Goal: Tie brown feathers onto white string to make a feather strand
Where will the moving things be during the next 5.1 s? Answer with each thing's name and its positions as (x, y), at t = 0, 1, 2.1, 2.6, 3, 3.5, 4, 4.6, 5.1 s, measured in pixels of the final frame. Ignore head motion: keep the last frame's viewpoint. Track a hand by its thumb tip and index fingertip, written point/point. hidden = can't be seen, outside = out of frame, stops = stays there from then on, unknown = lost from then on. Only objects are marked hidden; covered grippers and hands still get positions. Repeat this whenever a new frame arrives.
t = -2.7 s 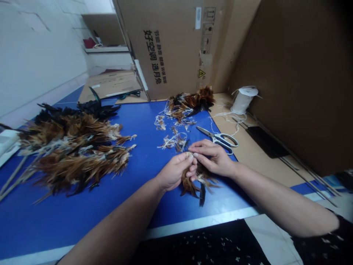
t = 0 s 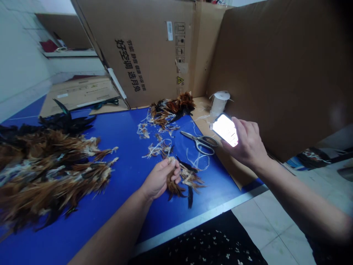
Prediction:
black smartphone: (227, 130) (208, 144) (177, 159) (180, 160) (180, 161) (196, 153) (235, 138) stops
left hand: (177, 160)/(178, 167) (178, 160)/(177, 167) (173, 157)/(169, 165) (171, 156)/(168, 167) (172, 157)/(169, 167) (173, 158)/(179, 160) stops
right hand: (224, 141)/(232, 117) (207, 154)/(216, 127) (183, 169)/(184, 142) (189, 173)/(191, 147) (189, 173)/(193, 148) (200, 165)/(210, 141) (232, 149)/(247, 128) (234, 146)/(244, 132) (232, 144)/(238, 132)

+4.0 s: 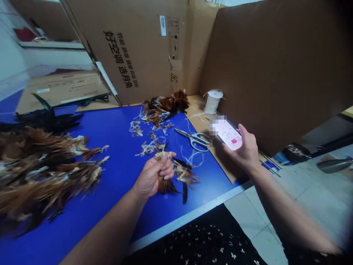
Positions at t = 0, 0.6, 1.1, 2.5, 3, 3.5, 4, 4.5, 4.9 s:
small bunch of brown feathers: (164, 179) (165, 179) (165, 178) (165, 176) (166, 177) (166, 179) (165, 181) (164, 188) (165, 181)
left hand: (167, 154)/(175, 155) (168, 155)/(175, 155) (168, 155)/(175, 155) (169, 155)/(173, 159) (172, 156)/(173, 162) (172, 157)/(172, 162) (172, 157)/(172, 163) (176, 164)/(178, 171) (174, 159)/(176, 165)
right hand: (225, 145)/(239, 124) (227, 143)/(236, 129) (225, 141)/(231, 129) (171, 153)/(166, 150) (173, 155)/(167, 153) (174, 157)/(165, 151) (174, 159)/(164, 154) (174, 159)/(174, 163) (173, 153)/(174, 158)

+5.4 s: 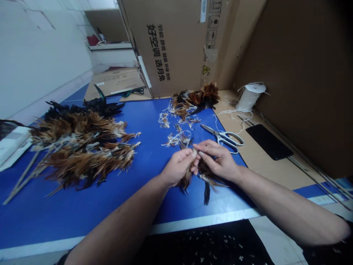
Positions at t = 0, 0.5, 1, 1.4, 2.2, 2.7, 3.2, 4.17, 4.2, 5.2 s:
small bunch of brown feathers: (188, 175) (164, 148) (156, 141) (158, 140) (181, 156) (179, 157) (183, 163) (182, 161) (182, 161) (186, 157)
white string: hidden (213, 158) (200, 137) (189, 120) (190, 147) (189, 150) (196, 152) (184, 146) stops
left hand: (198, 152)/(199, 159) (160, 130)/(165, 135) (149, 126)/(154, 128) (153, 126)/(158, 130) (187, 143)/(185, 140) (185, 142)/(181, 144) (192, 151)/(189, 152) (181, 145)/(183, 148) (181, 146)/(183, 148) (183, 147)/(188, 147)
right hand: (202, 154)/(192, 146) (206, 135)/(202, 135) (177, 136)/(175, 137) (187, 110)/(190, 113) (186, 142)/(188, 146) (188, 149)/(191, 153) (192, 145)/(193, 149) (185, 143)/(186, 145) stops

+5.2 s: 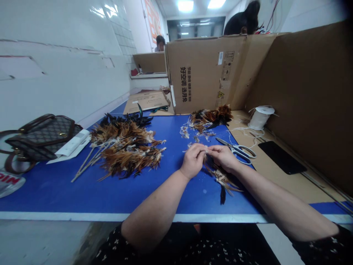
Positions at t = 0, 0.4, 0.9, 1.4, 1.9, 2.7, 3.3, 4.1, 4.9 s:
small bunch of brown feathers: (206, 161) (204, 165) (206, 166) (208, 172) (204, 169) (203, 166) (202, 166) (218, 189) (233, 254)
white string: (206, 153) (205, 154) (216, 156) (217, 160) (214, 152) (209, 156) (208, 157) (217, 179) (231, 227)
left hand: (205, 151)/(208, 152) (205, 150)/(204, 151) (214, 159)/(209, 157) (218, 166)/(213, 165) (213, 157)/(209, 157) (211, 155)/(205, 154) (209, 156)/(205, 155) (216, 177)/(222, 177) (227, 224)/(231, 227)
right hand: (206, 151)/(207, 153) (205, 154)/(208, 156) (215, 148)/(216, 151) (216, 153)/(213, 154) (216, 146)/(220, 152) (211, 154)/(212, 157) (210, 153)/(208, 153) (221, 174)/(215, 171) (237, 221)/(227, 214)

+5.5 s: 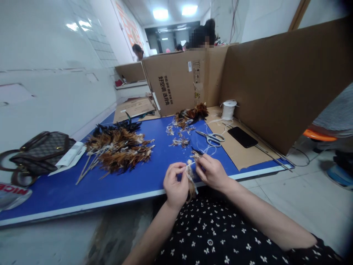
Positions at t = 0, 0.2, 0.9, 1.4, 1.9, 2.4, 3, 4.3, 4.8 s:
small bunch of brown feathers: (191, 185) (193, 171) (181, 151) (183, 151) (184, 152) (185, 154) (181, 155) (180, 155) (178, 153)
white string: (190, 172) (190, 162) (183, 147) (185, 147) (185, 149) (187, 153) (185, 152) (182, 149) (183, 142)
left hand: (187, 171)/(187, 172) (189, 161)/(188, 163) (180, 143)/(179, 144) (181, 144)/(181, 145) (181, 145)/(182, 146) (181, 146)/(181, 147) (179, 145)/(178, 146) (183, 147)/(182, 148) (180, 144)/(177, 145)
right hand: (198, 166)/(196, 167) (193, 158)/(194, 162) (187, 144)/(188, 148) (187, 144)/(188, 147) (187, 144)/(188, 146) (186, 145)/(188, 145) (185, 145)/(186, 147) (185, 146)/(181, 146) (188, 136)/(190, 142)

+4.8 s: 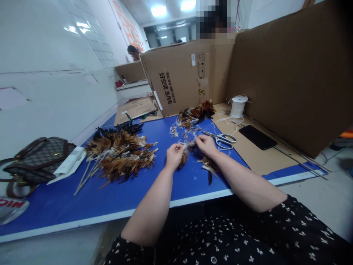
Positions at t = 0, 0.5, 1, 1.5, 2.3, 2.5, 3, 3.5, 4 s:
right hand: (195, 138)/(198, 145) (191, 150)/(183, 147) (189, 151)/(189, 150) (188, 150)/(186, 153) (190, 147)/(190, 149) (189, 148)/(190, 150) (189, 149)/(189, 150) (194, 146)/(193, 147) (195, 145)/(193, 146)

